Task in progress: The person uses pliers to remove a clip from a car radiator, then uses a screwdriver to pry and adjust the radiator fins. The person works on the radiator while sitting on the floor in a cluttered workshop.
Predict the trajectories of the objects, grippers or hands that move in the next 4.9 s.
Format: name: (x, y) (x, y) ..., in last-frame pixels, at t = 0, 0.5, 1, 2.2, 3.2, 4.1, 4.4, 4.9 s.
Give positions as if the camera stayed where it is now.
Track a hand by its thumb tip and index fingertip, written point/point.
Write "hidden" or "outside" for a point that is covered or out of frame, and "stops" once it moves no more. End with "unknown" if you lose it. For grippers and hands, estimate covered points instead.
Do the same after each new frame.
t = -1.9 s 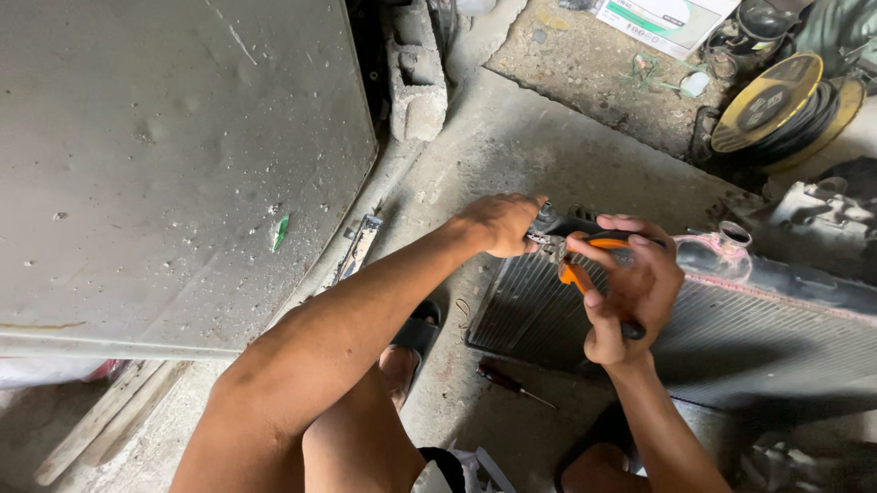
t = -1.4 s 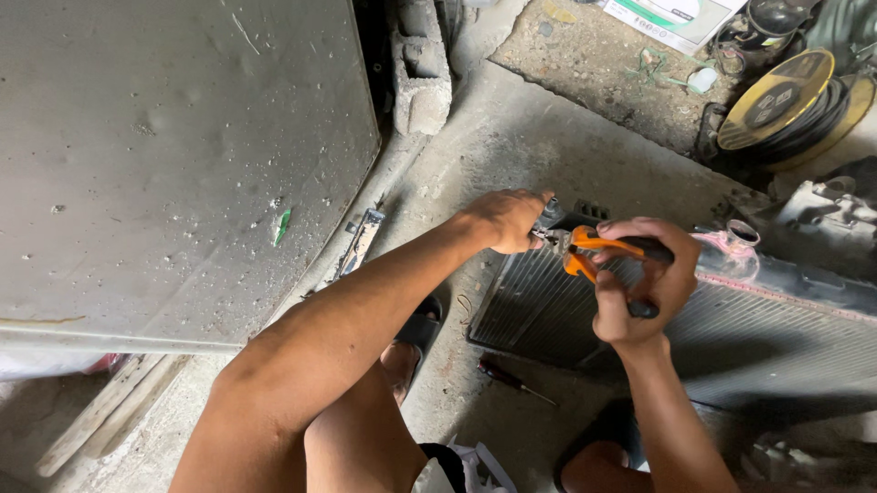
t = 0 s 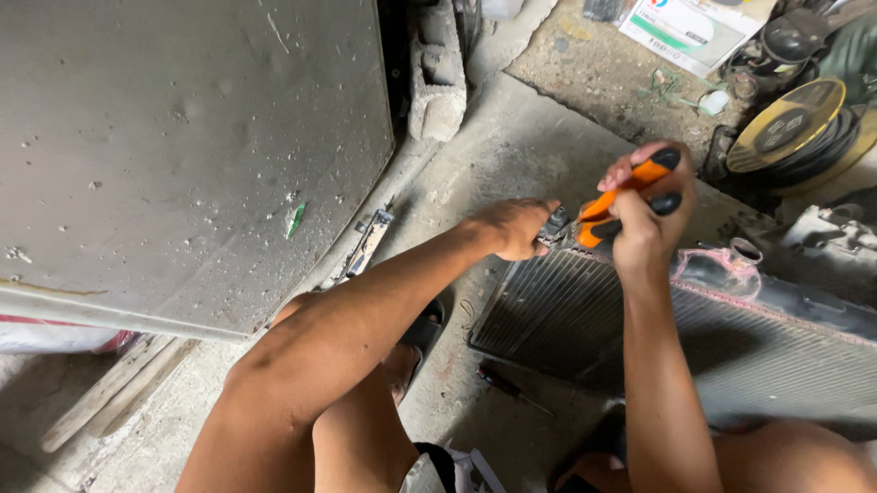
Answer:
orange and black pliers: (612, 212) (640, 248) hidden (493, 410) stops
red and black screwdriver: (507, 386) (507, 386) (507, 386) (482, 360) (682, 190) (684, 181) (692, 199) (681, 161)
left hand: (547, 253)/(554, 197) (527, 255)/(552, 200) (528, 250)/(539, 204) (456, 209)/(481, 200) (658, 137)/(664, 158) (683, 158)/(652, 192) (703, 183)/(677, 214) (679, 139)/(653, 181)
right hand: (625, 199)/(639, 168) (692, 252)/(725, 216) (466, 342)/(468, 317) (472, 379)/(478, 362) (631, 222)/(663, 210) (581, 250)/(598, 231) (587, 252)/(596, 251) (572, 250)/(598, 254)

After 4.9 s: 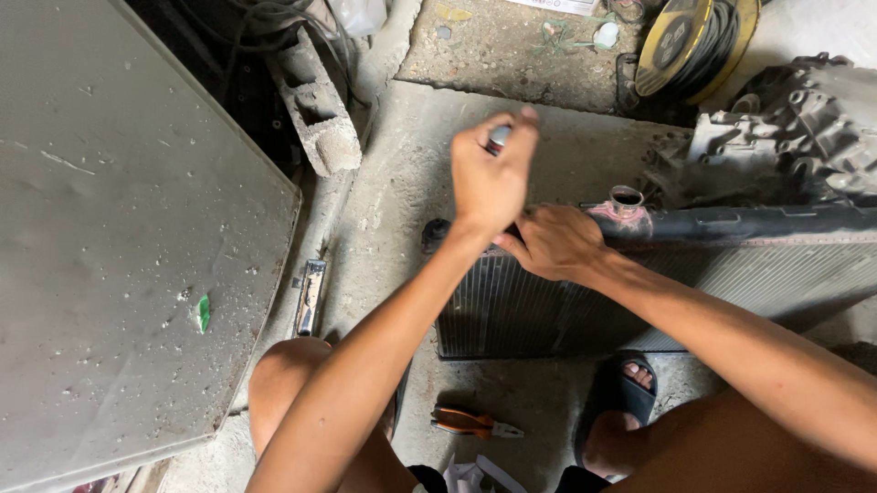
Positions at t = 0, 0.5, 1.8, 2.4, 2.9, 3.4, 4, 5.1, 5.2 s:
red and black screwdriver: (499, 153) (503, 183) (512, 228) (465, 146) (497, 179) (490, 203) (467, 140) (490, 154) (497, 156)
left hand: (530, 114)/(525, 160) (530, 144)/(528, 182) (542, 185)/(525, 219) (482, 108)/(480, 140) (521, 149)/(520, 169) (523, 168)/(514, 200) (486, 106)/(481, 137) (516, 120)/(510, 148) (523, 126)/(521, 148)
right hand: (499, 240)/(529, 233) (508, 241)/(526, 234) (514, 245)/(517, 233) (489, 240)/(516, 224) (502, 248)/(525, 238) (503, 238)/(508, 228) (485, 242)/(519, 231) stops

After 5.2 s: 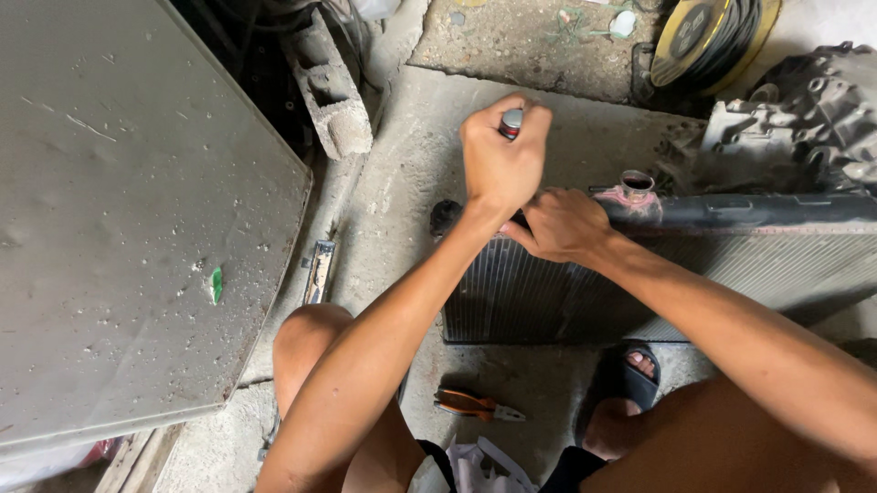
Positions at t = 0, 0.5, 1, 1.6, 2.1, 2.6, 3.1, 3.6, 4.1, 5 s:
red and black screwdriver: (508, 137) (503, 152) (508, 158) (509, 121) (509, 128) (504, 166) (518, 127) (506, 119) (502, 137) (503, 148)
left hand: (535, 107)/(533, 129) (532, 115)/(524, 148) (537, 121)/(529, 154) (536, 85)/(525, 119) (534, 65)/(529, 99) (514, 76)/(519, 105) (548, 90)/(543, 118) (533, 79)/(527, 115) (525, 66)/(521, 101) (523, 55)/(522, 97)
right hand: (503, 229)/(533, 213) (506, 232)/(543, 222) (511, 231)/(542, 223) (501, 225)/(531, 215) (502, 225)/(533, 218) (509, 224)/(542, 234) (505, 224)/(530, 209) (503, 225)/(539, 223) stops

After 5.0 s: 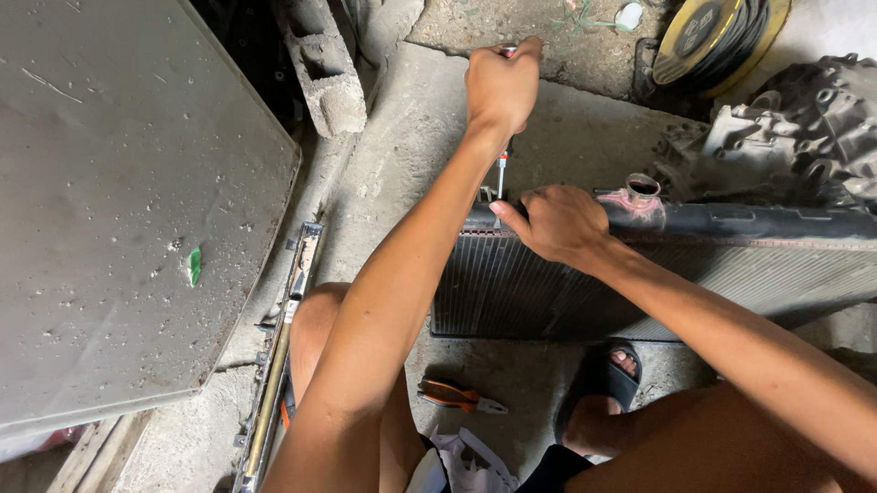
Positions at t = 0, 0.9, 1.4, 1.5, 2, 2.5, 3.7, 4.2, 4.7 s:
red and black screwdriver: (504, 137) (509, 136) (508, 127) (511, 117) (516, 126) (493, 119) (529, 108) (527, 110) (535, 109)
left hand: (532, 39)/(528, 84) (537, 38)/(532, 82) (541, 57)/(536, 90) (550, 54)/(546, 81) (547, 94)/(535, 121) (518, 81)/(511, 111) (563, 76)/(546, 108) (561, 77)/(548, 112) (568, 75)/(559, 109)
right hand: (494, 209)/(534, 223) (498, 204)/(538, 224) (497, 215)/(524, 207) (500, 211)/(525, 204) (500, 216)/(524, 208) (493, 217)/(520, 209) (502, 215)/(523, 203) stops

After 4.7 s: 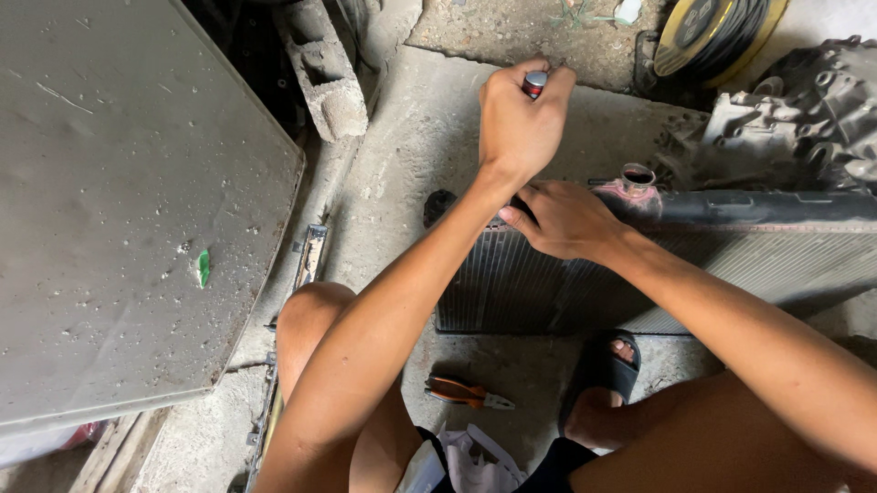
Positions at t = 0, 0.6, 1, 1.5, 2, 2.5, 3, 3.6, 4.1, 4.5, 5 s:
red and black screwdriver: (529, 104) (528, 105) (522, 112) (512, 131) (511, 133) (514, 128) (533, 103) (528, 120) (513, 117) (517, 129) (521, 104)
left hand: (561, 70)/(553, 103) (561, 72)/(550, 108) (555, 59)/(545, 97) (541, 40)/(538, 79) (538, 38)/(534, 78) (544, 39)/(541, 74) (564, 69)/(554, 100) (554, 101)/(553, 125) (535, 44)/(530, 77) (541, 34)/(537, 74) (551, 54)/(543, 87)
right hand: (504, 213)/(523, 196) (502, 215)/(521, 195) (501, 212)/(528, 206) (497, 210)/(525, 209) (499, 208)/(526, 211) (504, 207)/(528, 207) (510, 207)/(523, 195) (509, 216)/(526, 213) (502, 205)/(530, 217) (504, 200)/(531, 217) (506, 207)/(538, 214)

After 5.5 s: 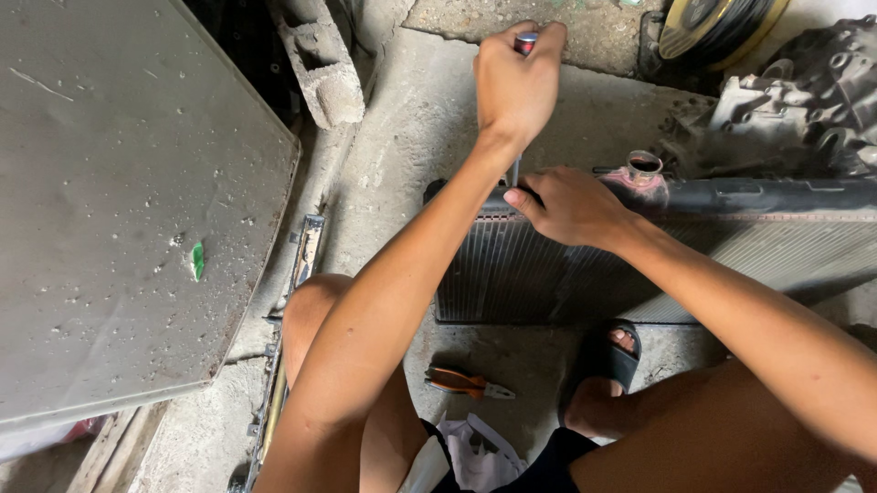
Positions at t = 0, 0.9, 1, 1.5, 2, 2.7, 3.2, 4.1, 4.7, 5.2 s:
red and black screwdriver: (521, 88) (536, 84) (535, 86) (516, 97) (513, 115) (520, 116) (531, 110) (496, 99) (531, 163) (523, 98)
left hand: (550, 29)/(543, 69) (575, 34)/(561, 68) (572, 37)/(558, 75) (548, 26)/(539, 63) (539, 13)/(535, 57) (549, 16)/(543, 52) (566, 80)/(556, 107) (518, 63)/(514, 95) (539, 72)/(541, 102) (557, 61)/(541, 95)

